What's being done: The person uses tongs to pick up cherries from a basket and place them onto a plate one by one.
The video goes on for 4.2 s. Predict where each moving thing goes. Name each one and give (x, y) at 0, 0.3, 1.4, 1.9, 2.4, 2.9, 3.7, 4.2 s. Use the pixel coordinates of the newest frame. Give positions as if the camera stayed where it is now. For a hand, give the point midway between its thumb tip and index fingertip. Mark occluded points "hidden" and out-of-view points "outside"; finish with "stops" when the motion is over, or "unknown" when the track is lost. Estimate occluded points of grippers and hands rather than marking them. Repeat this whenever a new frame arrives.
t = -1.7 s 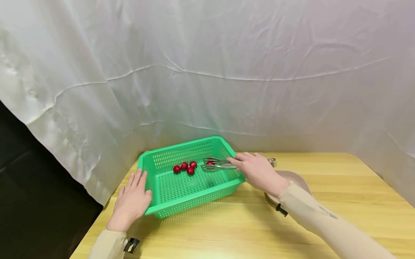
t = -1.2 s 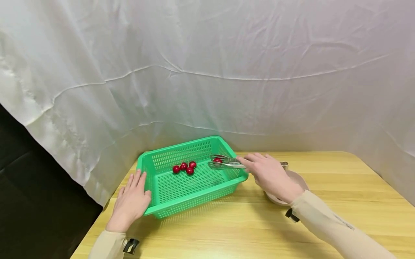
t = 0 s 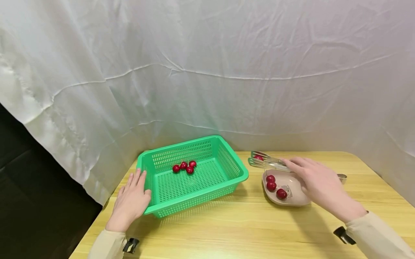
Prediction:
metal tongs: (292, 168) (306, 172) (310, 181) (295, 170) (272, 158) (244, 154) (219, 162) (209, 164)
red cherry: (259, 158) (272, 161) (294, 187) stops
right hand: (292, 168) (302, 173) (305, 179) (290, 169) (267, 157) (240, 154) (216, 163) (208, 166)

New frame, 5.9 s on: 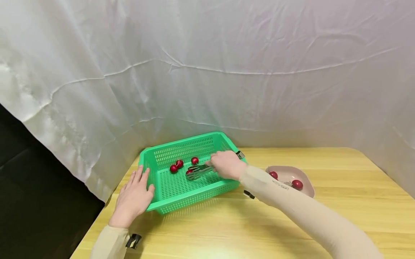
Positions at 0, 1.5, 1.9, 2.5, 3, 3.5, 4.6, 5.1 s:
metal tongs: hidden (241, 157) (253, 156) (283, 157) (313, 169) (320, 179) (304, 169) (279, 158)
red cherry: hidden (207, 155) (216, 151) (242, 147) (270, 157) (278, 169) (282, 175) (282, 175)

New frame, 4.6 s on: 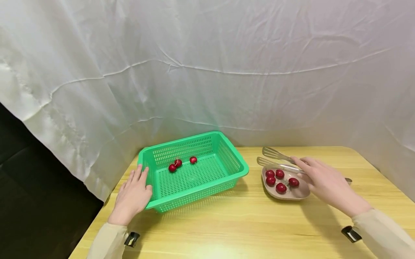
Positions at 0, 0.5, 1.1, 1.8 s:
metal tongs: (301, 168) (277, 157) (249, 149) (224, 147)
right hand: (295, 167) (273, 156) (245, 147) (222, 147)

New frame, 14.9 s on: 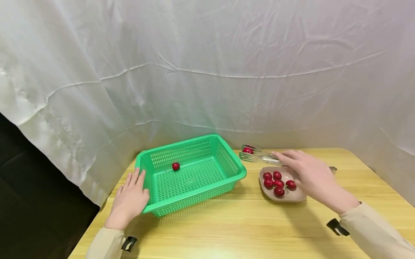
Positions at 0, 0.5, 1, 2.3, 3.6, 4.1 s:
metal tongs: (284, 160) (307, 169) (319, 178) (286, 166) (234, 146) hidden
red cherry: (248, 151) (272, 157) (285, 167) (286, 179) hidden hidden
right hand: (279, 162) (301, 169) (313, 177) (281, 165) (231, 146) unknown

